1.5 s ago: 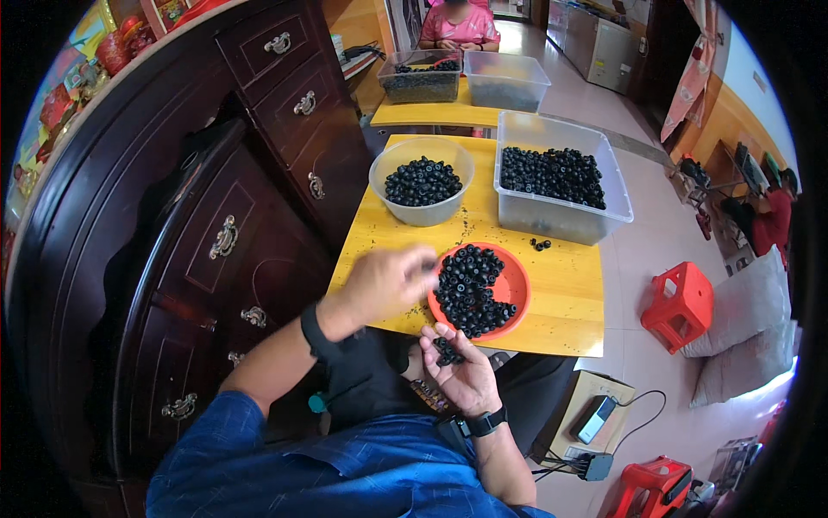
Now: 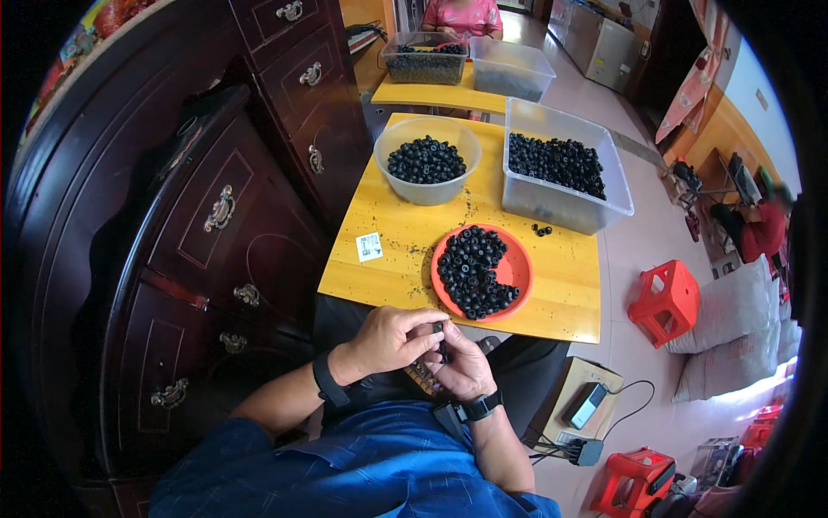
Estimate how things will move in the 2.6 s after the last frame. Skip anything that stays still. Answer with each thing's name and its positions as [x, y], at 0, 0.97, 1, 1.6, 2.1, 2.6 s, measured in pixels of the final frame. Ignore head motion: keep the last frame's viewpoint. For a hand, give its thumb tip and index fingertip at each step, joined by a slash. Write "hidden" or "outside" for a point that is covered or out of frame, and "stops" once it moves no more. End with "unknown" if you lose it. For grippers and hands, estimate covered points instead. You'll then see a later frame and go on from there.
handful of small black plastic rings: [444, 352] [484, 347] [482, 345] [468, 341] [455, 337] [451, 336]
small black plastic ring: [437, 328] [462, 298] [458, 299] hidden hidden hidden
left hand: [437, 336]/[444, 318] [465, 317]/[474, 304] [463, 318]/[472, 305] [459, 338]/[466, 326] [458, 350]/[440, 325] [461, 356]/[441, 331]
right hand: [449, 326]/[436, 321] [498, 341]/[485, 339] [496, 341]/[483, 338] [473, 331]/[460, 330] [466, 330]/[452, 332] [463, 331]/[453, 335]

